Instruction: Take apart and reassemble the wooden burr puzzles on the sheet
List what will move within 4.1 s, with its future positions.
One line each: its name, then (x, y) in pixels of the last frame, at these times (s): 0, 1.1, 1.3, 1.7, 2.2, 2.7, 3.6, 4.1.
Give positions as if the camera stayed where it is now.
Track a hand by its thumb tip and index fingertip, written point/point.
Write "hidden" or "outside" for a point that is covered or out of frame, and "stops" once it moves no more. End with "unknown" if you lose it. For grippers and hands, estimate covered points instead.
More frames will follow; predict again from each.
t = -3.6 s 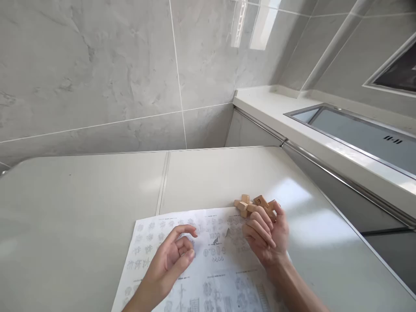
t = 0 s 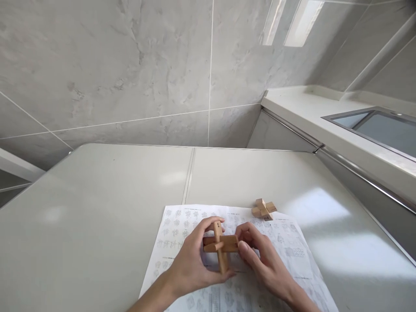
flat notched wooden slat: (214, 248) (220, 247) (224, 248) (218, 243) (196, 223) (183, 212) (180, 210) (175, 218)
flat notched wooden slat marked 1: (226, 244) (217, 253) (216, 249) (223, 229) (230, 222) (229, 230) (228, 236) (224, 244)
flat slotted wooden slat marked 2: (220, 248) (226, 255) (225, 249) (228, 227) (235, 225) (232, 233) (232, 239) (229, 248)
left hand: (236, 277)/(223, 220) (241, 303)/(227, 228) (240, 299)/(232, 243) (230, 259)/(226, 246) (200, 216)/(205, 215) (185, 206)/(188, 209) (181, 206)/(175, 204) (207, 225)/(208, 227)
right hand: (236, 240)/(238, 250) (231, 236)/(236, 265) (232, 235)/(235, 265) (236, 230)/(237, 259) (245, 222)/(248, 252) (242, 226)/(250, 256) (240, 231)/(251, 258) (237, 238)/(249, 267)

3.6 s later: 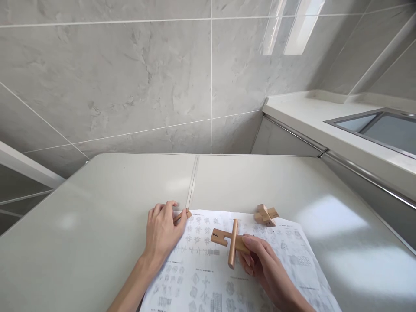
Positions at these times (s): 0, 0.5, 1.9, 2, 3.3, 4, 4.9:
flat notched wooden slat: (184, 215) (177, 222) stops
flat notched wooden slat marked 1: (229, 240) (224, 248) (226, 247) (226, 247) (227, 247) (226, 247) (225, 243)
flat slotted wooden slat marked 2: (233, 244) (229, 252) (236, 253) (236, 252) (241, 256) (243, 256) (246, 249)
left hand: (185, 211)/(180, 209) (208, 229)/(210, 231) (212, 234)/(213, 240) stops
right hand: (240, 235)/(251, 263) (237, 242)/(249, 272) (239, 238)/(224, 238) (240, 237)/(224, 237) (238, 249)/(227, 243) (241, 240)/(226, 239) (242, 232)/(229, 235)

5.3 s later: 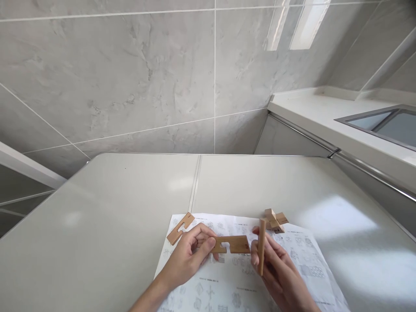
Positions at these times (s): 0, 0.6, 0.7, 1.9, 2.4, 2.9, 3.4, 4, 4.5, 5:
flat notched wooden slat marked 1: (229, 244) (221, 235) (221, 237) (220, 246) (217, 262) hidden hidden hidden hidden (182, 218)
flat slotted wooden slat marked 2: (261, 247) (242, 245) (243, 245) (233, 255) (221, 246) (209, 237) (199, 229) (193, 221) (189, 223) (189, 223)
left hand: (217, 237)/(215, 245) (212, 239)/(213, 235) (214, 242)/(216, 236) (219, 262)/(224, 251) (225, 277)/(240, 244) (212, 243)/(225, 237) (200, 229)/(204, 211) (194, 223)/(195, 205) (191, 221)/(183, 198) (192, 222)/(184, 199)
right hand: (260, 238)/(246, 234) (240, 244)/(241, 234) (242, 243)/(245, 230) (233, 257)/(231, 245) unknown

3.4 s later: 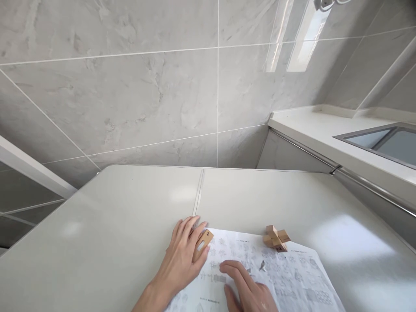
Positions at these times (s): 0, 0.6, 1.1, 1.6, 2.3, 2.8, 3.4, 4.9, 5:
flat notched wooden slat marked 1: hidden hidden hidden (186, 232) (180, 241) stops
flat slotted wooden slat marked 2: (202, 244) (196, 235) (193, 236) (193, 237) stops
pale notched wooden block: (276, 238) (276, 238) (276, 238) (276, 238) (276, 238) (276, 238) (273, 237) (226, 304) (225, 292)
pale notched wooden block: (274, 236) (274, 236) (274, 236) (274, 236) (274, 236) (274, 236) (271, 234) (227, 293) (231, 286)
pale notched wooden block marked 3: (279, 237) (279, 237) (279, 237) (279, 237) (279, 237) (279, 237) (276, 234) (230, 296) (236, 283)
left hand: (203, 244)/(207, 225) (198, 237)/(199, 218) (195, 235)/(187, 211) (195, 236)/(188, 212) (221, 275)/(231, 270) (224, 281)/(233, 282) (225, 280)/(234, 282) outside/(242, 274) outside/(239, 264)
right hand: (231, 283)/(220, 272) (231, 286)/(220, 277) (231, 286)/(220, 279) (231, 286)/(220, 281) (254, 252)/(259, 244) (264, 245)/(275, 243) (264, 242)/(270, 241) unknown

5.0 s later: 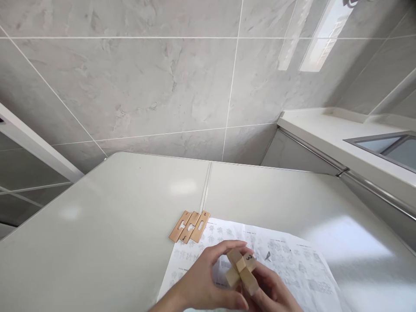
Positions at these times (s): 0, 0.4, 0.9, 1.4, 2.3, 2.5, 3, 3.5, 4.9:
pale notched wooden block: (235, 273) (237, 269) (238, 272) (235, 279) (237, 275) (236, 280) (238, 279) (216, 230) (214, 230)
pale notched wooden block: (242, 269) (231, 262) (231, 266) (238, 272) (233, 268) (232, 271) (234, 270) (249, 258) (241, 262)
pale notched wooden block marked 3: (247, 266) (242, 259) (241, 261) (233, 265) (234, 261) (238, 264) (243, 265) (254, 255) (243, 250)
left hand: outside/(250, 249) (249, 303)/(241, 247) (247, 310)/(244, 251) outside/(245, 260) (246, 300)/(247, 258) outside/(248, 257) outside/(248, 254) (226, 239)/(216, 217) (236, 271)/(229, 271)
right hand: (244, 283)/(231, 280) (250, 269)/(240, 260) (252, 264)/(243, 287) (242, 289)/(239, 309) (241, 278)/(235, 292) (249, 282)/(237, 299) (254, 274)/(252, 298) (263, 262)/(262, 288) (250, 262)/(247, 278)

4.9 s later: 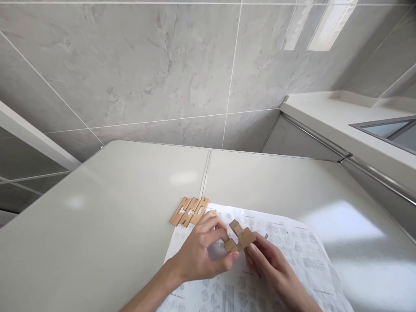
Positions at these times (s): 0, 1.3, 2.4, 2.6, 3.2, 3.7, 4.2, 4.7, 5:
pale notched wooden block: (212, 214) hidden hidden hidden (177, 267) (173, 261) (170, 258) (172, 254) (171, 254)
pale notched wooden block: (238, 244) (225, 228) (219, 236) (210, 240) (183, 258) (181, 254) stops
pale notched wooden block marked 3: (240, 232) (236, 230) (225, 234) (216, 237) (190, 252) stops
left hand: (233, 252)/(226, 251) (233, 244)/(225, 217) (234, 251)/(235, 221) (225, 253)/(222, 220) (192, 260)/(187, 231) (180, 262)/(176, 234) (170, 263)/(164, 235) (172, 260)/(167, 232) (174, 262)/(168, 232)
right hand: (246, 244)/(243, 258) (238, 243)/(243, 244) (240, 250)/(227, 239) (242, 247)/(232, 242) (243, 248)/(234, 248) stops

